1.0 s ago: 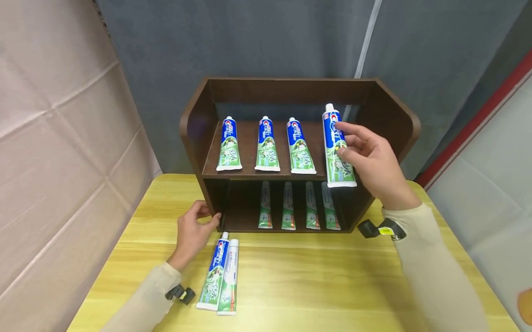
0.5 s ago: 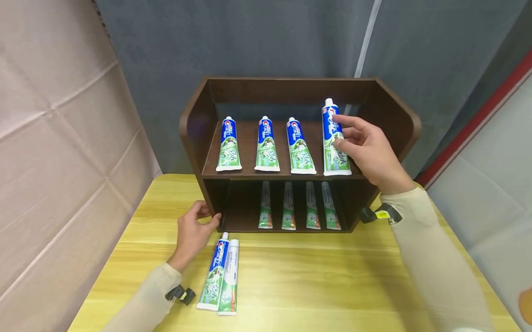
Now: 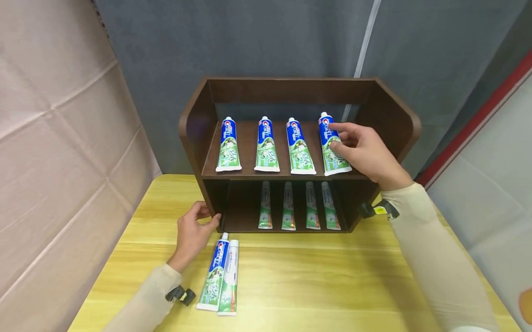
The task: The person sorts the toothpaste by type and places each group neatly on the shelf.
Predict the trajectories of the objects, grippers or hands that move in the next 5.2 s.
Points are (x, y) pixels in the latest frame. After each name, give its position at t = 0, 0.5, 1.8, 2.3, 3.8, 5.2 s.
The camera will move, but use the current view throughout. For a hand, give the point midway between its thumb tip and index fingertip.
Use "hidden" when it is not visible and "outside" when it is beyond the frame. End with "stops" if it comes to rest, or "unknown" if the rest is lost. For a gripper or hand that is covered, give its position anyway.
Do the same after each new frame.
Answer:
right hand: (330, 134) (326, 136) (328, 134) (329, 140) (298, 192) (247, 235)

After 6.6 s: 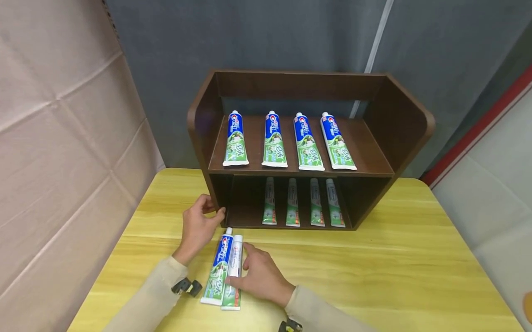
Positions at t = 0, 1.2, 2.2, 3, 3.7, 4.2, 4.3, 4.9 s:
white and green toothpaste tube: (234, 272) (240, 274) (244, 260) (248, 242) (248, 229) (248, 217) (249, 215) (247, 205)
right hand: (232, 265) (231, 278) (237, 265) (242, 247) (244, 232) (244, 220) (244, 218) (244, 209)

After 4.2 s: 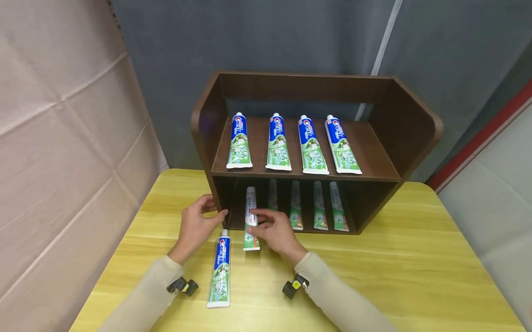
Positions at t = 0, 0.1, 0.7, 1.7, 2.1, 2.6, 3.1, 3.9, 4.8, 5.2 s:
white and green toothpaste tube: (251, 219) (251, 218) (250, 207) stops
right hand: (247, 222) (247, 220) (247, 211) (244, 214) (245, 214) (247, 214) (245, 217) (228, 240) (219, 250) (220, 250)

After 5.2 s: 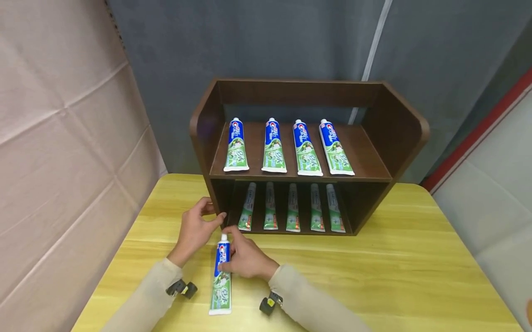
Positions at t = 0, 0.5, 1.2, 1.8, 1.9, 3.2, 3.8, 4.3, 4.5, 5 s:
blue and green Crest toothpaste tube: (222, 275) (228, 279) (235, 281) (247, 279) (251, 278) (280, 252) (291, 244) (314, 227) (325, 213) (341, 193)
right hand: (218, 251) (218, 255) (223, 264) (236, 259) (238, 258) (271, 229) (283, 220) (307, 201) (320, 187) (338, 166)

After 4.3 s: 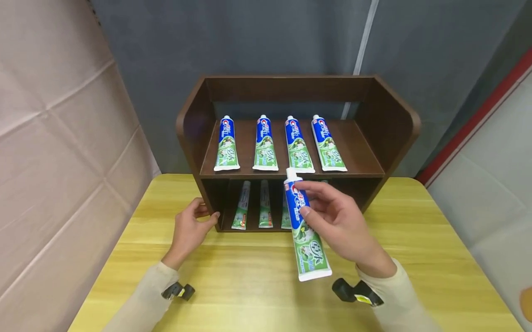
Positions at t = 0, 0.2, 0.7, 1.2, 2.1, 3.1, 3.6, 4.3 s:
blue and green Crest toothpaste tube: (305, 226) (317, 212) (332, 191) (347, 167) (355, 142) (350, 144) stops
right hand: (298, 199) (311, 185) (329, 163) (344, 136) (351, 111) (346, 120) stops

